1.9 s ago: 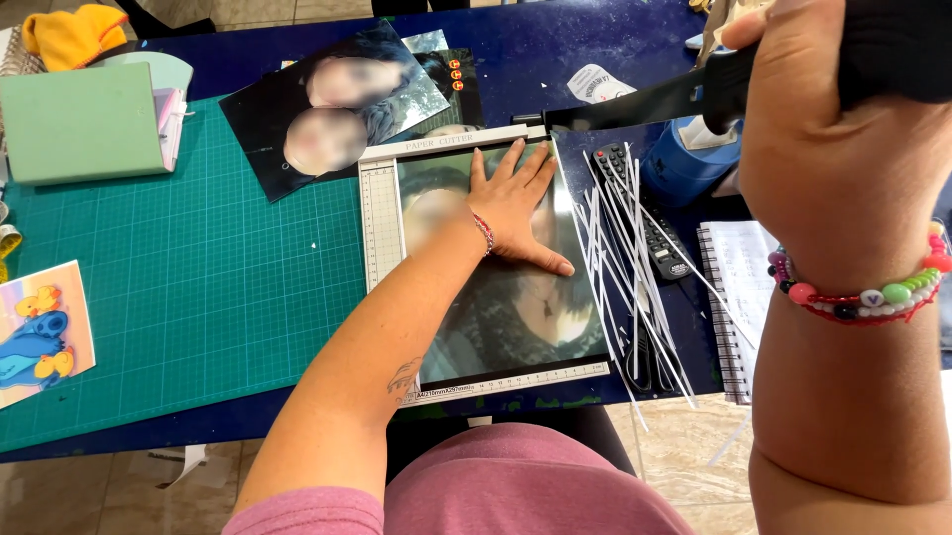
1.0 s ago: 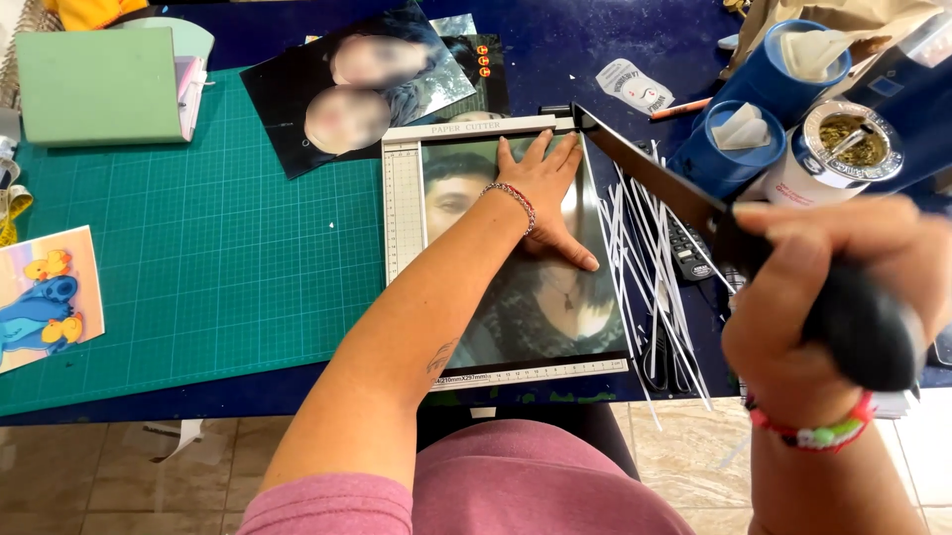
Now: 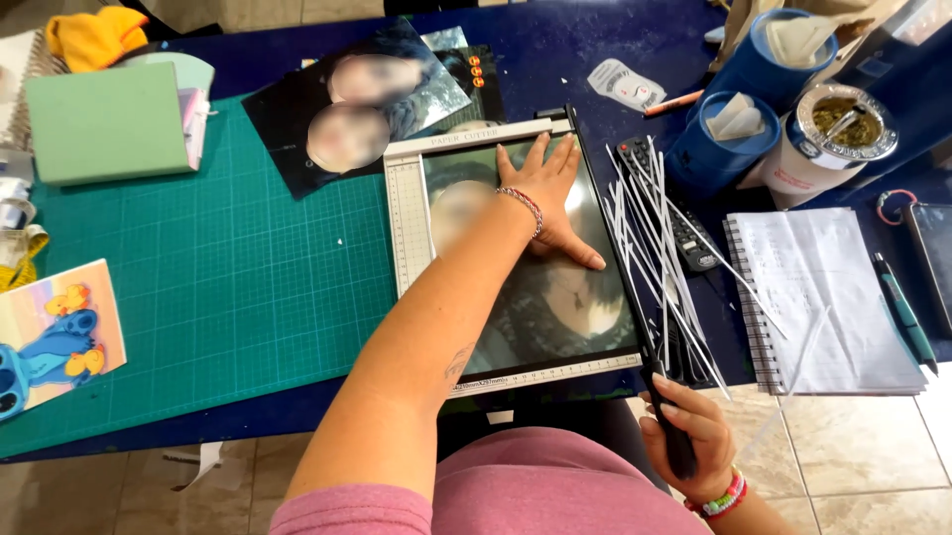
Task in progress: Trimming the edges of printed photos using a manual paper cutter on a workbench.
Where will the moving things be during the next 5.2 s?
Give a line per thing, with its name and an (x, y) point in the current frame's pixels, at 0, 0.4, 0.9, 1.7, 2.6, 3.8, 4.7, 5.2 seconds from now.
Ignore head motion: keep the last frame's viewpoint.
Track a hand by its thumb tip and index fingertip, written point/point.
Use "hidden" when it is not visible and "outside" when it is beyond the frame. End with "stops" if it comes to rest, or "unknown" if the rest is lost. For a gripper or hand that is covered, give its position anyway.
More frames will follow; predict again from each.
large glossy greenish portrait photo: (524, 259) (526, 261) (489, 302) (411, 311) (467, 310) (530, 266) stops
paper cutter blade arm with black handle: (637, 312) (657, 311) (729, 219) (733, 180) (758, 129) outside (763, 12) (764, 10)
left hand: (603, 272)/(578, 147) (601, 268)/(577, 154) (493, 252)/(415, 219) (609, 265)/(599, 231) (526, 352)/(539, 233) (622, 260)/(566, 162) (619, 265)/(579, 153) (618, 267)/(580, 152)
right hand: (647, 424)/(671, 413) (677, 393)/(697, 402) (773, 215)/(777, 214) (781, 151)/(784, 161) (815, 47)/(839, 66) outside outside outside

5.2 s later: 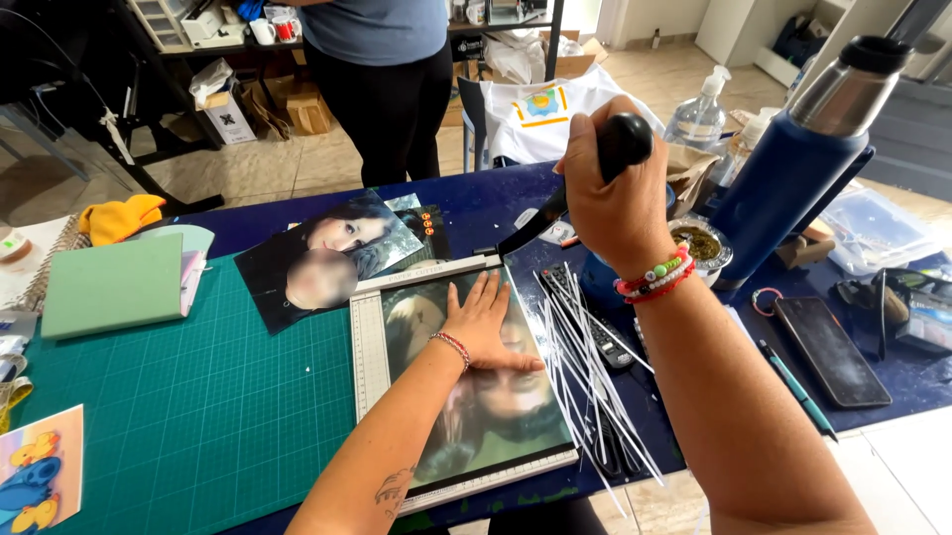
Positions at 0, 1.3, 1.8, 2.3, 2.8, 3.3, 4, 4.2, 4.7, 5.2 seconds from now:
paper cutter blade arm with black handle: (562, 199) (565, 212) (564, 209) (565, 207) (563, 209) (564, 210) (565, 214) (566, 213) (561, 233) (568, 408)
right hand: (578, 122)/(584, 147) (580, 128)/(576, 170) (582, 128)/(580, 167) (582, 127)/(586, 154) (584, 132)/(585, 157) (583, 132)/(584, 158) (587, 130)/(573, 145) (587, 130)/(573, 136) (583, 160)/(586, 181) (596, 477)/(608, 479)

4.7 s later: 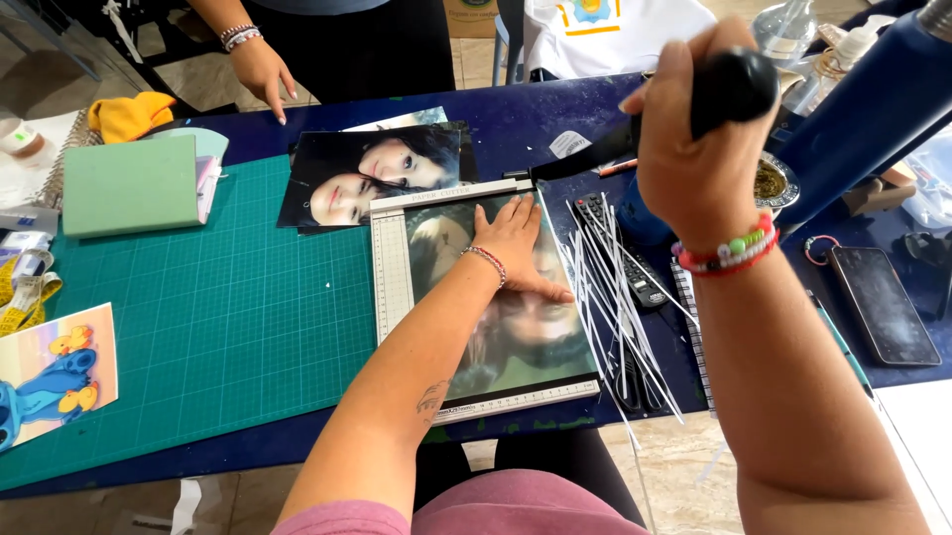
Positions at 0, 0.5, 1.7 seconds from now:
large glossy greenish portrait photo: (497, 297) (495, 295) (478, 340)
paper cutter blade arm with black handle: (628, 140) (599, 339) (590, 347)
left hand: (572, 304)/(538, 204) (569, 307)/(536, 201) (411, 285)/(360, 246)
right hand: (673, 43)/(669, 75) (622, 408)/(633, 412) (601, 434)/(617, 426)

